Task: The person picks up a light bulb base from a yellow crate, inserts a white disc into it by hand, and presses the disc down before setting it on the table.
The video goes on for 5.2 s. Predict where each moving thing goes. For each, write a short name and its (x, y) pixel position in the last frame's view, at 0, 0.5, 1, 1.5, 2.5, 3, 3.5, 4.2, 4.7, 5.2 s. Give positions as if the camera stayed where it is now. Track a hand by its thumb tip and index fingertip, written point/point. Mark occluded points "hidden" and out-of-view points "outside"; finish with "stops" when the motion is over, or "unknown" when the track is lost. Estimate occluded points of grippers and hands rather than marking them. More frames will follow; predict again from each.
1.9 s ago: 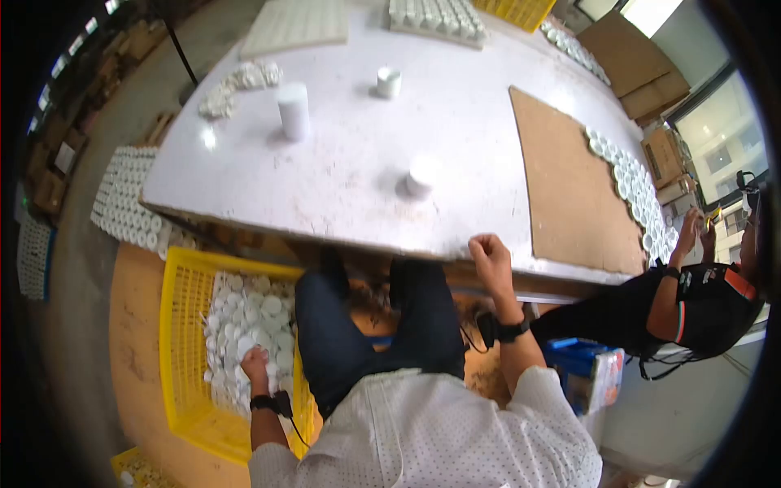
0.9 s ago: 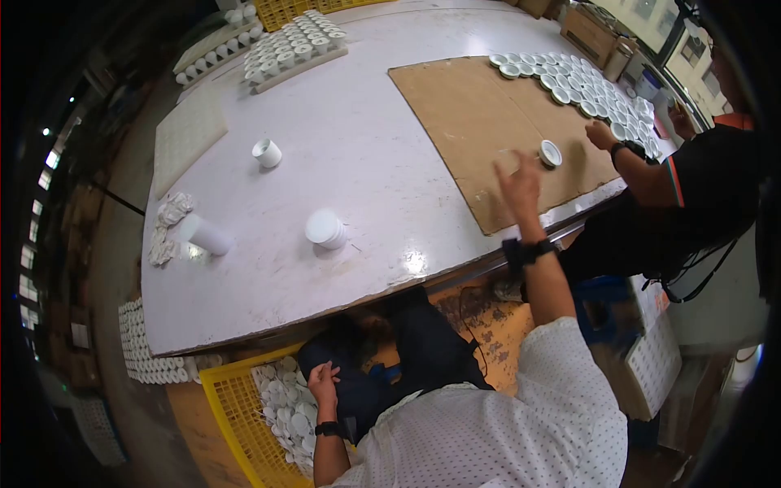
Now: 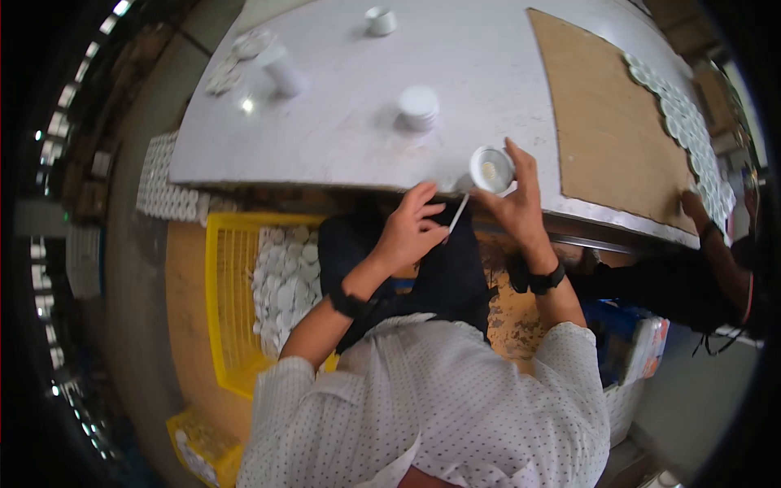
white lamp base with wire: (492, 170) (367, 226) (357, 235) (358, 232) (363, 234) (351, 240) (291, 283) hidden hidden hidden
white disc: (419, 101) (419, 101) (420, 99) (436, 126) (370, 228) (358, 235) (293, 281) hidden hidden hidden
left hand: (442, 232)/(430, 186) (396, 236)/(367, 197) (382, 248)/(360, 215) (382, 246)/(362, 211) (377, 238)/(363, 207) (362, 240)/(352, 213) (282, 284)/(284, 280) (289, 277)/(297, 280) (339, 239)/(348, 242) (345, 243)/(350, 244)
right hand: (480, 191)/(512, 141) (424, 177)/(431, 152) (427, 93)/(444, 103) (452, 127)/(449, 132) (378, 223)/(393, 217) (367, 228)/(385, 229) (444, 191)/(444, 196) (502, 161)/(504, 162) (508, 165)/(510, 165) (508, 167)/(510, 168)

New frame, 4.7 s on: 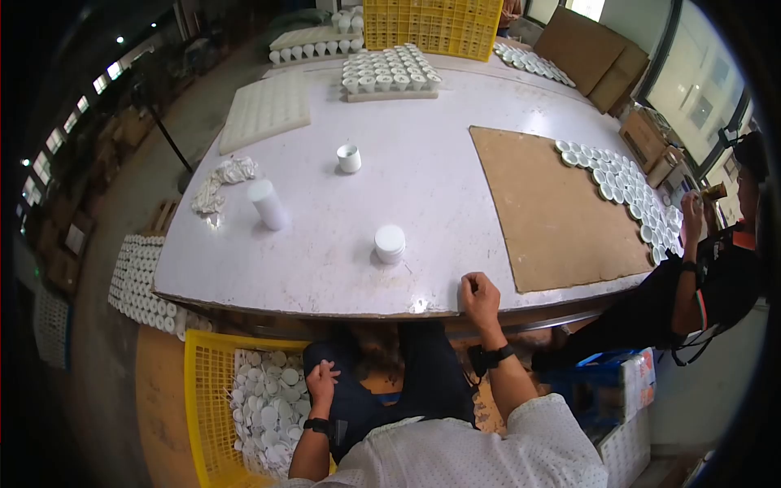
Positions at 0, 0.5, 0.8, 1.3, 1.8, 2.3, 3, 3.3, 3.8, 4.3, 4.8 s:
white lamp base with wire: hidden hidden hidden hidden (614, 248) (596, 242) (415, 326) (364, 346) (354, 358) (356, 356) (361, 343)
white disc: (389, 238) (389, 238) (389, 238) (389, 238) (389, 238) (389, 238) (389, 238) (389, 238) (389, 236) (414, 251) (388, 318)
left hand: (324, 362)/(332, 364) (329, 365)/(333, 366) (331, 365)/(332, 366) (326, 367)/(329, 366) (323, 368)/(325, 368) (342, 362)/(343, 363) (430, 350)/(406, 306) (384, 366)/(359, 332) (371, 374)/(347, 343) (374, 373)/(350, 341) (379, 360)/(353, 326)
right hand: (466, 280)/(468, 279) (466, 281)/(468, 281) (466, 282)/(468, 282) (469, 279)/(472, 277) (603, 244)/(625, 252) (587, 243)/(607, 240) (424, 343)/(421, 303) (415, 276)/(418, 258) (396, 229)/(408, 237) (426, 248)/(427, 248) (398, 310)/(398, 311)

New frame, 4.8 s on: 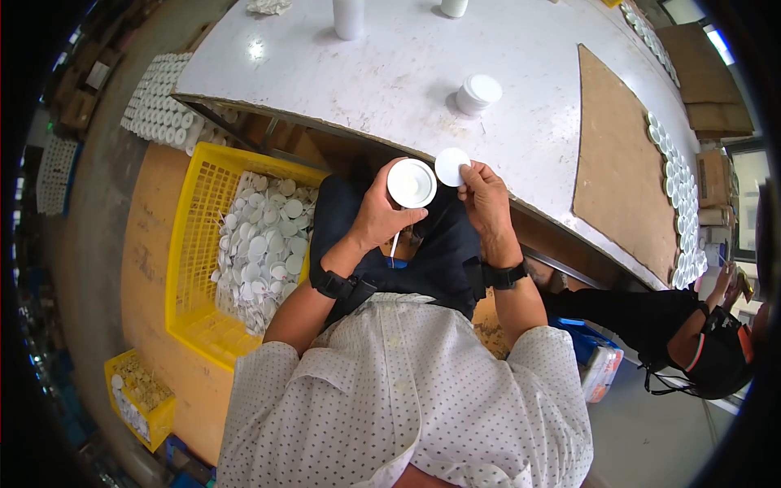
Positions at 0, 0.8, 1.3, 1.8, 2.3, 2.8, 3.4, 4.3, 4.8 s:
white lamp base with wire: (411, 184) (409, 191) (406, 198) (285, 208) hidden hidden hidden hidden hidden
white disc: (453, 167) (409, 190) (406, 197) (284, 207) hidden hidden hidden hidden hidden
white lamp base with wire: hidden hidden hidden hidden (656, 191) (656, 191) (646, 206) (375, 177) (368, 195)
left hand: (425, 211)/(409, 162) (414, 195)/(410, 171) (407, 197)/(406, 174) (276, 207)/(279, 201) (238, 269)/(233, 264) (289, 224)/(293, 229) (346, 197)/(349, 193) (402, 197)/(382, 168) (392, 218)/(377, 182)
right hand: (465, 165)/(464, 166) (433, 216)/(420, 196) (423, 221)/(415, 204) (462, 210)/(459, 196) (517, 198)/(519, 186) (634, 208)/(639, 208) (620, 222)/(618, 225) (426, 216)/(427, 213) (494, 88)/(499, 102)

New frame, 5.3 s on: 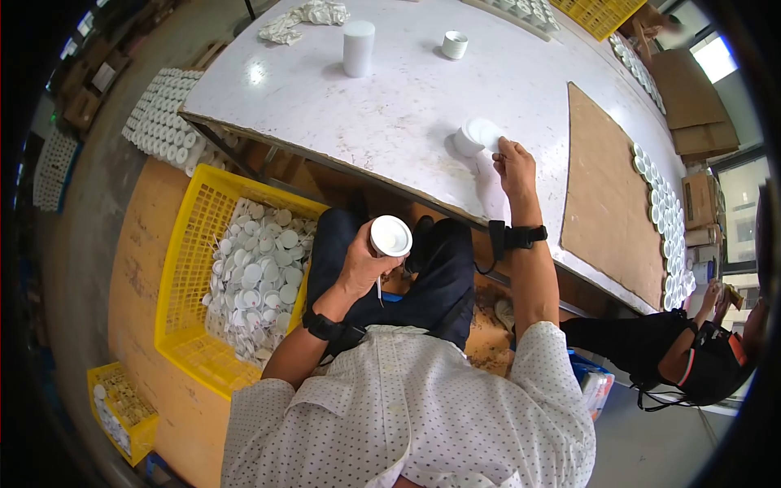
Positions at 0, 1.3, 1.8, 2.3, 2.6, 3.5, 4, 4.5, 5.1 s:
white lamp base with wire: (390, 237) (415, 236) (410, 237) (348, 225) (264, 257) hidden hidden hidden hidden
white disc: (487, 134) (411, 234) (406, 235) (342, 224) (262, 257) hidden hidden hidden hidden
white lamp base with wire: hidden hidden (632, 216) (632, 216) (632, 216) (564, 206) (457, 224) (404, 218) (388, 226)
left hand: (401, 257)/(391, 223) (416, 245)/(407, 211) (405, 244)/(402, 212) (333, 215)/(339, 209) (254, 251)/(254, 246) (319, 239)/(322, 236) (451, 250)/(439, 213) (413, 244)/(395, 207) (400, 251)/(384, 217)
right hand: (504, 139)/(502, 147) (417, 231)/(420, 224) (410, 231)/(424, 234) (513, 199)/(511, 204) (609, 214)/(612, 224) (542, 257)/(541, 260) (452, 292)/(451, 293) (496, 158)/(501, 170) (504, 137)/(502, 148)

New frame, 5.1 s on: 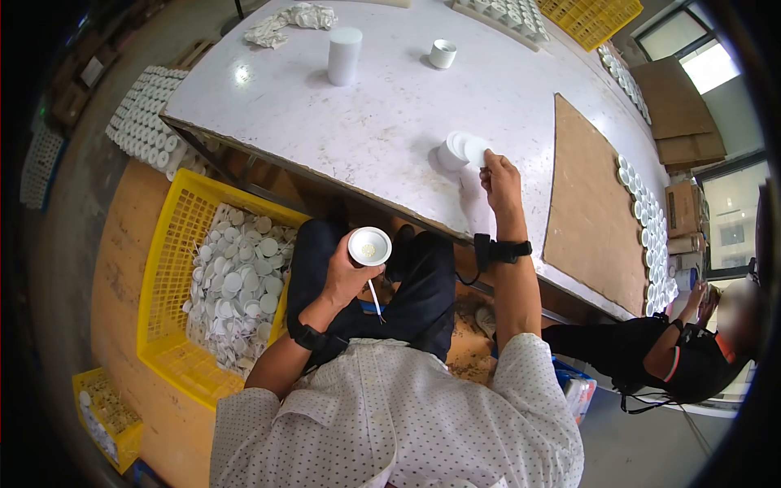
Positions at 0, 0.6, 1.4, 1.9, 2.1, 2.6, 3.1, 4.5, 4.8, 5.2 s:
white lamp base with wire: (369, 246) (407, 247) (412, 262) (411, 263) (411, 264) (386, 251) (251, 265) hidden hidden hidden
white disc: (478, 151) (455, 217) (403, 252) (402, 254) (401, 255) (363, 248) (245, 266) hidden hidden hidden
white lamp base with wire: hidden hidden hidden hidden hidden (617, 226) (607, 220) (353, 252) (343, 256) (358, 262)
left hand: (381, 267)/(365, 232) (405, 265)/(394, 225) (408, 260)/(401, 229) (403, 256)/(399, 231) (402, 258)/(401, 233) (359, 242)/(361, 230) (244, 264)/(236, 257) (376, 272)/(361, 231) (368, 275)/(353, 238) (377, 280)/(365, 245)
right hand: (489, 152)/(486, 162) (462, 217)/(459, 220) (422, 272)/(414, 259) (417, 274)/(411, 260) (416, 276)/(411, 262) (496, 242)/(503, 226) (597, 214)/(606, 225) (469, 160)/(480, 165) (476, 143)/(478, 155) (488, 153)/(484, 162)

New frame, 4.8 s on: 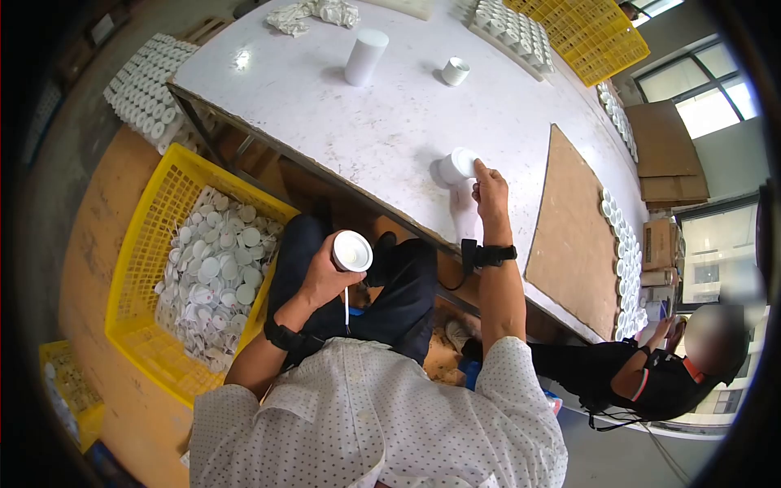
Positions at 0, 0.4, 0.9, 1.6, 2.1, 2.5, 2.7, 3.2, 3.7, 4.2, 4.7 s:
white lamp base with wire: (351, 251) (366, 259) (391, 261) (412, 265) (411, 271) (366, 247) (280, 234) hidden hidden hidden hidden
white disc: (465, 162) (475, 168) (473, 208) (396, 256) (394, 262) (344, 243) (266, 232) hidden hidden hidden hidden
white lamp base with wire: hidden hidden hidden hidden hidden hidden hidden (600, 245) (595, 244) (576, 245) (483, 249)
left hand: (363, 274)/(351, 237) (371, 280)/(362, 245) (387, 278)/(382, 242) (399, 261)/(397, 236) (388, 262)/(394, 238) (339, 236)/(344, 223) (266, 242)/(262, 220) (192, 290)/(183, 282) (184, 277)/(179, 269) (306, 238)/(308, 227) (426, 287)/(427, 260)
right hand: (478, 161)/(478, 173) (488, 172)/(483, 179) (479, 213)/(475, 214) (406, 281)/(403, 261) (403, 284)/(401, 268) (412, 278)/(414, 261) (454, 266)/(458, 252) (533, 260)/(538, 256) (578, 270)/(578, 274) (558, 279)/(559, 278) (463, 303)/(461, 303)

